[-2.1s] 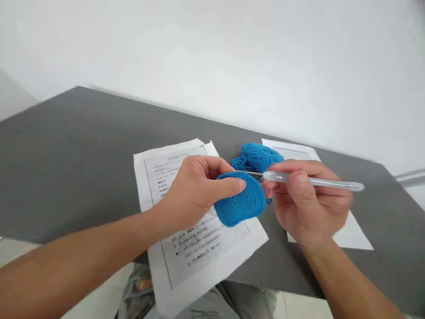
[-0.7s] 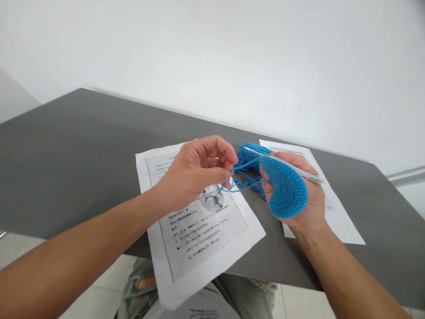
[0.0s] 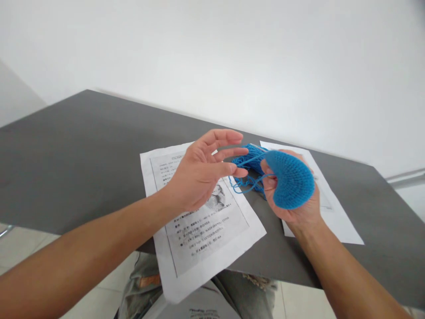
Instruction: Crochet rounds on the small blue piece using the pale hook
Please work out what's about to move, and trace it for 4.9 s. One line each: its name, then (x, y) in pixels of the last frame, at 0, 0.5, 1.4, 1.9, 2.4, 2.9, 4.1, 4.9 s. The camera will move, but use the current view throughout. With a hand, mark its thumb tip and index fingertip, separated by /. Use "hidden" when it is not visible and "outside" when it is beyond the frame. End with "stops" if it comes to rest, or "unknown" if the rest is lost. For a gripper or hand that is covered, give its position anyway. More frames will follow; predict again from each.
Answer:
small blue crocheted piece: (291, 180) (277, 193) (288, 188) (282, 186) (276, 187) (236, 185) (239, 191) (240, 185)
pale crochet hook: (283, 167) (280, 169) (293, 168) (293, 169) (296, 170) (278, 188) (281, 181) (283, 178)
left hand: (245, 170)/(241, 144) (229, 159)/(242, 143) (217, 137)/(218, 119) unknown
right hand: (286, 162)/(286, 155) (269, 169)/(271, 160) (282, 168)/(283, 156) (278, 167)/(281, 156) (275, 168)/(284, 158) (249, 177)/(256, 166) (270, 175)/(269, 168) (272, 171)/(273, 166)

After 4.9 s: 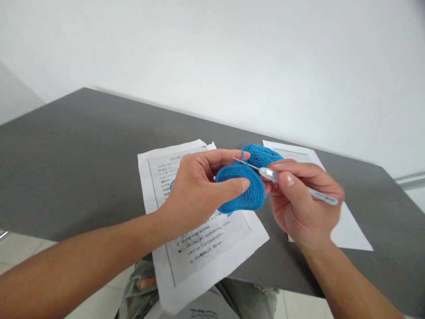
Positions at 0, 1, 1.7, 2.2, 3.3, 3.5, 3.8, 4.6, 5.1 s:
pale crochet hook: (290, 183) (287, 183) (298, 188) (306, 193) (301, 190) (301, 191) (302, 189) (305, 194) (305, 193)
left hand: (258, 186)/(252, 158) (256, 191)/(253, 158) (257, 183)/(252, 159) (247, 181)/(247, 156) (252, 181)/(250, 157) (255, 181)/(250, 158) (252, 181)/(250, 156) (244, 177)/(249, 155) (238, 176)/(246, 154)
right hand: (277, 174)/(278, 169) (277, 174)/(277, 170) (278, 183)/(281, 177) (273, 187)/(281, 177) (276, 181)/(281, 175) (278, 184)/(283, 177) (281, 181)/(286, 175) (274, 190)/(284, 180) (273, 189)/(287, 179)

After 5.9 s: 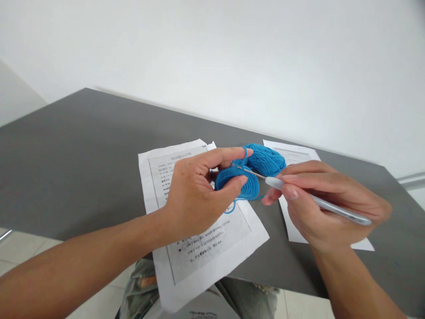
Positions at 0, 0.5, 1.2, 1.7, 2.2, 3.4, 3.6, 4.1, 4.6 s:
small blue crocheted piece: (239, 183) (240, 190) (241, 189) (239, 182) (237, 172) (237, 176) (238, 178) (240, 181) (238, 187)
pale crochet hook: (308, 197) (308, 194) (307, 194) (309, 200) (289, 217) (285, 209) (293, 204) (303, 210) hidden
left hand: (241, 177)/(250, 153) (249, 180)/(250, 154) (249, 179)/(249, 153) (240, 174)/(247, 149) (238, 165)/(246, 145) (257, 179)/(255, 144) (249, 169)/(250, 143) (242, 172)/(247, 153) (238, 179)/(249, 164)
right hand: (272, 185)/(284, 177) (280, 184)/(292, 177) (278, 184)/(289, 179) (271, 186)/(282, 181) (256, 201)/(254, 192) (258, 199)/(268, 179) (267, 193)/(280, 177) (275, 193)/(279, 182) unknown

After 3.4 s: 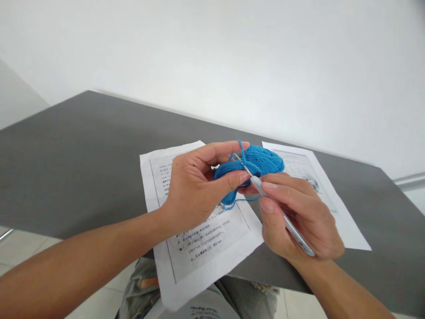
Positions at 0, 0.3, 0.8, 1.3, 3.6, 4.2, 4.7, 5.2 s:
small blue crocheted piece: (234, 177) (235, 179) (237, 182) (235, 187) (237, 179) (228, 171) (233, 176) (236, 179)
pale crochet hook: (276, 207) (285, 203) (293, 208) hidden (298, 216) (284, 215) (273, 215) (291, 204)
left hand: (252, 180)/(251, 147) (245, 171)/(246, 147) (239, 173)/(244, 155) (236, 180)/(245, 166) (235, 168)/(242, 152) (230, 163)/(246, 157) (233, 166)/(240, 151) (239, 169)/(243, 152)
right hand: (253, 199)/(261, 180) (262, 193)/(272, 178) (269, 193)/(272, 183) unknown

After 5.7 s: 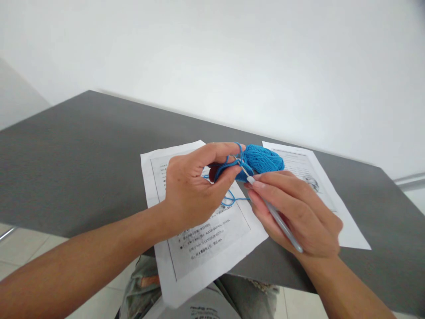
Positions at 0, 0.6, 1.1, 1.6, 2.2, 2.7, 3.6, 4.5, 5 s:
small blue crocheted piece: (232, 172) (243, 185) (241, 183) (237, 178) (236, 178) (235, 181) (241, 202) (243, 230) (241, 188)
pale crochet hook: (270, 206) (304, 193) (303, 200) (288, 207) (280, 208) (303, 216) (335, 202) (317, 200) (336, 232)
left hand: (233, 165)/(244, 152) (258, 181)/(255, 158) (255, 180)/(255, 158) (252, 175)/(251, 154) (245, 172)/(245, 155) (241, 172)/(244, 156) (252, 194)/(262, 184) (259, 224)/(276, 218) (249, 178)/(253, 164)
right hand: (247, 195)/(244, 188) (293, 175)/(286, 178) (286, 185)/(280, 178) (255, 198)/(268, 181) (250, 193)/(252, 189) (264, 196)/(260, 195) (334, 179)/(298, 193) (334, 174)/(298, 210) (279, 203)/(276, 199)

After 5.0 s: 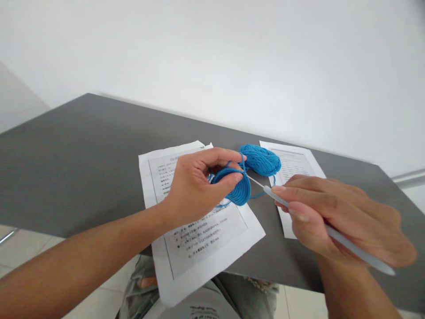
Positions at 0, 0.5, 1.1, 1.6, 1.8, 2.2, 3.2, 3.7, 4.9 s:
small blue crocheted piece: (234, 186) (227, 181) (231, 202) (232, 214) (233, 218) (232, 218) (232, 230) (234, 234) (230, 228)
pale crochet hook: (320, 225) (284, 237) (328, 212) (319, 200) (321, 201) (325, 207) (306, 202) (295, 200) (306, 200)
left hand: (241, 176)/(245, 162) (232, 170)/(238, 160) (234, 195)/(247, 189) (234, 207)/(253, 203) (233, 210)/(253, 207) (233, 211)/(251, 208) (232, 222)/(254, 224) (234, 226)/(254, 226) (242, 228)/(254, 215)
right hand: (269, 199)/(265, 196) (250, 214)/(246, 218) (299, 188)/(278, 203) (316, 174)/(289, 205) (322, 175)/(290, 201) (314, 185)/(289, 202) (308, 176)/(284, 203) (298, 168)/(282, 203) (317, 174)/(287, 203)

